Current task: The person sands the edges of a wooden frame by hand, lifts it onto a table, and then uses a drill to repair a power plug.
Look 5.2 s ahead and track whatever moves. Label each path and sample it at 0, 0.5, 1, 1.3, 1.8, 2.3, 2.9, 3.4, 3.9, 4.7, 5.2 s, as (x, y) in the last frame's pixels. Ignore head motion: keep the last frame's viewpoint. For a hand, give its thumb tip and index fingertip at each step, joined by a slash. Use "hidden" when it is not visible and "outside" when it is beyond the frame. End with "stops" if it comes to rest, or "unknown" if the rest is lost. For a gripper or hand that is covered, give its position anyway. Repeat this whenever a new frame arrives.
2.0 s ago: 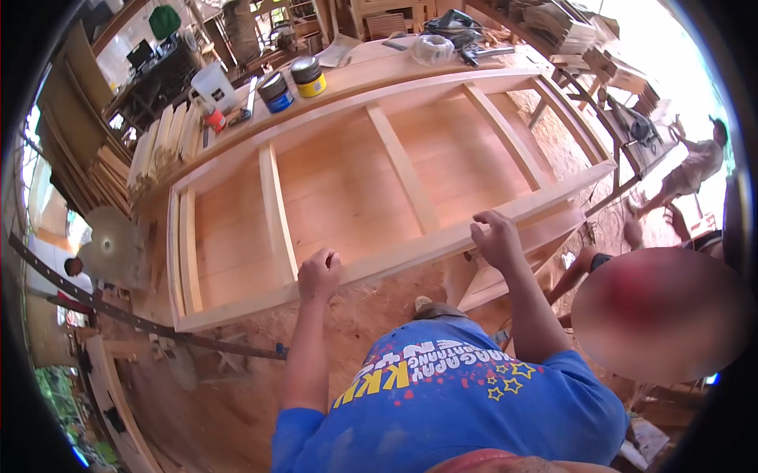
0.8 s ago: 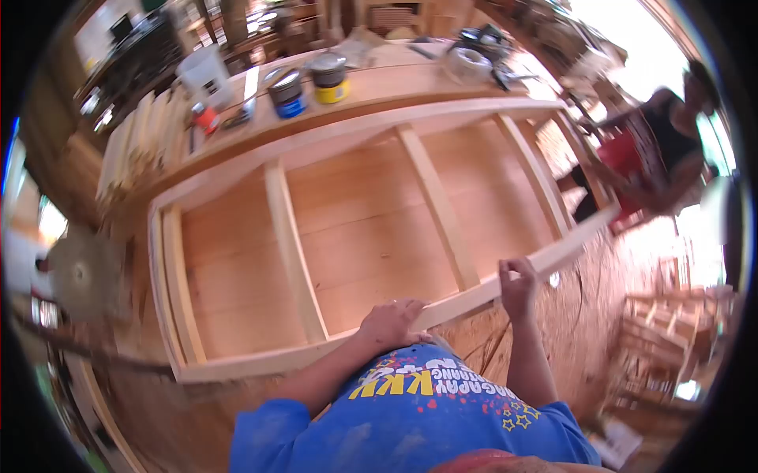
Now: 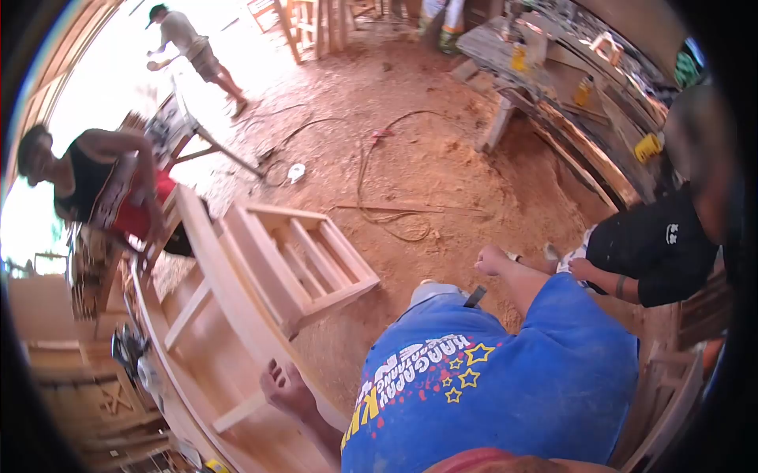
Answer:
orange and grey cordless drill: (512, 17) (512, 17) (512, 17) (512, 17) (512, 17) (522, 25) (432, 7) (371, 98) (358, 141) (384, 190) (400, 218)
left hand: (294, 367)/(277, 363) (378, 256)/(373, 253) (346, 207)/(347, 207) (367, 97)/(366, 100) (390, 109)/(385, 118) (402, 55)/(397, 61) (407, 110)/(403, 116) (438, 236)/(440, 242) (463, 198)/(464, 201) (493, 197)/(492, 200) (526, 194)/(526, 193)
right hand: (473, 267)/(478, 265) (498, 235)/(501, 237) (484, 184)/(488, 191) (468, 84)/(474, 91) (503, 20)/(518, 25) (517, 27)/(526, 28) (431, 15)/(433, 13) (388, 105)/(384, 104) (374, 134)/(366, 135) (380, 168)/(373, 182) (395, 197)/(388, 211)

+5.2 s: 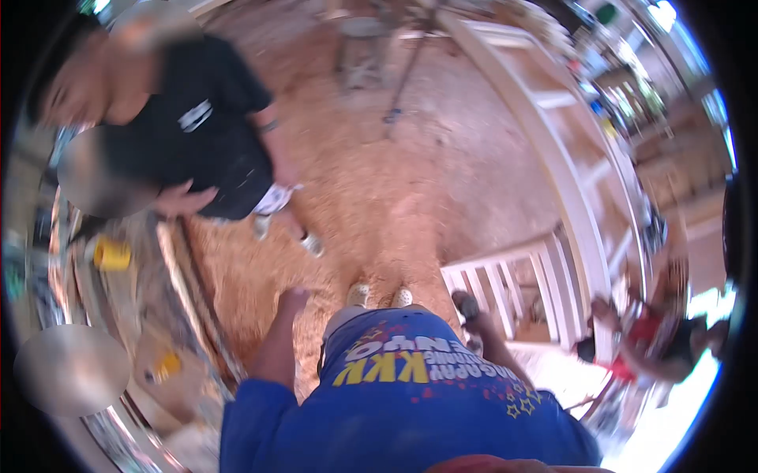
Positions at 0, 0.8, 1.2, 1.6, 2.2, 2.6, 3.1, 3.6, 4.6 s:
orange and grey cordless drill: (467, 307) (458, 373) (439, 385) (457, 372) (480, 368) (475, 341) (472, 317) (473, 324) (523, 301)
left hand: (308, 294)/(304, 296) (336, 257)/(336, 258) (378, 272)/(374, 272) (406, 268)/(402, 262) (473, 261)/(469, 256) (557, 194)/(555, 193) (636, 195)/(644, 191) (627, 208)/(634, 200) (643, 198)/(643, 195)
right hand: (463, 329)/(468, 319) (444, 383)/(444, 383) (422, 386)/(424, 384) (443, 377)/(444, 375) (465, 376)/(465, 376) (458, 344)/(458, 347) (453, 318)/(452, 321) (457, 321)/(456, 323) (521, 282)/(516, 295)

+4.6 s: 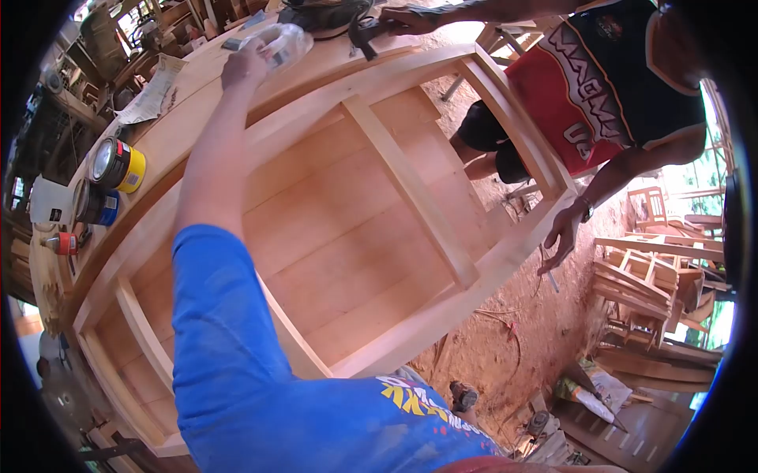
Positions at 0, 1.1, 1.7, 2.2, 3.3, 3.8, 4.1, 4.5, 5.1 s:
orange and grey cordless drill: (463, 397) (459, 397) (471, 380) (466, 393) hidden (456, 366) (467, 380) (468, 381) (413, 395)
dark grey electric planer: (322, 14) (322, 14) (330, 12) (335, 10) hidden (333, 346) (314, 360) (309, 361) (293, 371)
clear round plastic container: (281, 46) (205, 80) stops
left hand: (270, 54)/(262, 50) (321, 35)/(317, 25) (314, 19)/outside (319, 13)/outside unknown
right hand: (445, 413)/(454, 399) (448, 399)/(455, 384) (455, 399)/(458, 393) (453, 394)/(456, 390) unknown

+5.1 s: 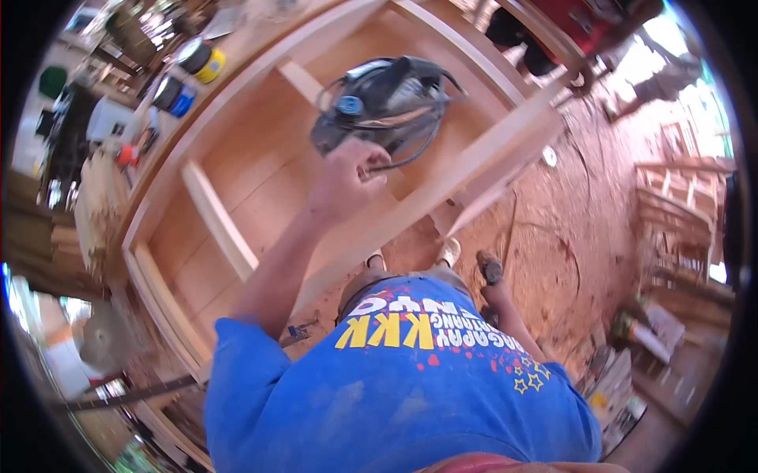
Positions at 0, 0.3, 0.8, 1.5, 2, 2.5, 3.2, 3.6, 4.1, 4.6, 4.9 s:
orange and grey cordless drill: (490, 268) (493, 272) (530, 269) (473, 256) (466, 257) (465, 257) (463, 258) (463, 260) (461, 265) (472, 268) (469, 267)
power plug on black cord: (365, 173) (408, 212) (441, 211) (417, 209) stops
left hand: (380, 175)/(383, 155) (419, 224)/(421, 196) (453, 228)/(445, 190) (426, 220)/(427, 195) (420, 218)/(426, 199) (420, 217)/(427, 199) (416, 218)/(427, 199) (416, 219)/(427, 200) (420, 219)/(426, 201) stops
right hand: (485, 289)/(489, 282) (486, 292)/(489, 284) (520, 294)/(518, 262) (463, 283)/(463, 249) (463, 279)/(466, 244) (463, 278)/(466, 247) (461, 281)/(464, 247) (463, 280)/(471, 254) (464, 283)/(475, 258) (476, 286)/(481, 253) (473, 283)/(478, 254)

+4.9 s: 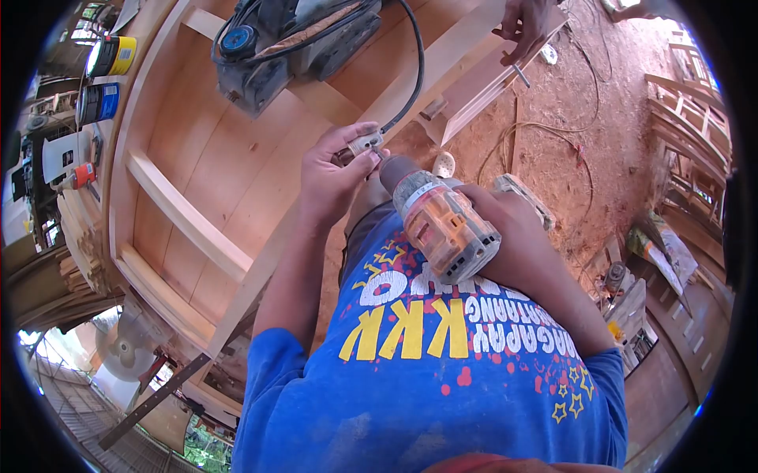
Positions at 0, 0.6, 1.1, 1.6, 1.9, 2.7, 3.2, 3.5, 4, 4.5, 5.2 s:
orange and grey cordless drill: (443, 222) (435, 220) (435, 223) (437, 227) (437, 227) (446, 232) (465, 224) (442, 210) (385, 209) (377, 214) (387, 219)
power plug on black cord: (362, 144) (363, 148) (364, 148) (363, 148) (362, 148) (361, 148) (319, 142) (296, 156) (295, 156) (294, 154) (301, 155)
left hand: (373, 155)/(373, 128) (369, 158)/(373, 130) (371, 159)/(375, 129) (373, 158)/(375, 129) (373, 158)/(375, 128) (371, 159)/(372, 132) (329, 149)/(323, 131) (300, 164)/(299, 142) (300, 166)/(300, 140) (300, 165)/(301, 142) (308, 168)/(304, 144)
right hand: (450, 246)/(456, 201) (441, 244)/(449, 205) (440, 245)/(451, 206) (444, 247)/(452, 209) (443, 246)/(453, 210) (448, 251)/(456, 208) (455, 254)/(458, 200) (432, 246)/(427, 192) (386, 241)/(378, 194) (376, 242)/(377, 197) (388, 241)/(394, 207)

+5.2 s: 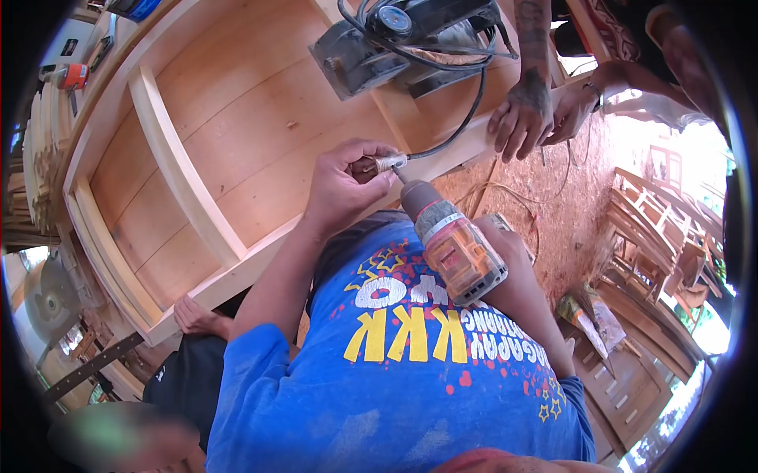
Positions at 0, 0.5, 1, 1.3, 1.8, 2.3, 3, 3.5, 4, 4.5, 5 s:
orange and grey cordless drill: (457, 247) (467, 249) (464, 218) (446, 208) (342, 154) (204, 40) (217, 61) stops
power plug on black cord: (386, 162) (382, 154) (352, 159) (349, 153) (356, 153) (363, 153) (349, 171) (370, 159) (371, 157) (361, 153) (361, 152)
small white plug cover: hidden hidden hidden hidden hidden hidden hidden hidden (370, 167) (376, 179) (423, 140)
left hand: (392, 177)/(391, 152) (385, 173)/(383, 150) (353, 171)/(357, 138) (351, 165)/(358, 137) (375, 175)/(373, 136) (378, 167)/(369, 153) (364, 150)/(376, 140) (368, 150)/(386, 148) (365, 143)/(383, 142) (356, 134)/(375, 142) (359, 129)/(376, 140)
right hand: (451, 266)/(464, 238) (457, 266)/(469, 229) (447, 251)/(456, 204) (432, 245)/(440, 189) (368, 206)/(347, 154) (194, 101)/(194, 82) (305, 147)/(297, 111) (371, 183)/(385, 149) (385, 175)/(388, 162) (394, 189)/(394, 176) (435, 136)/(418, 134)

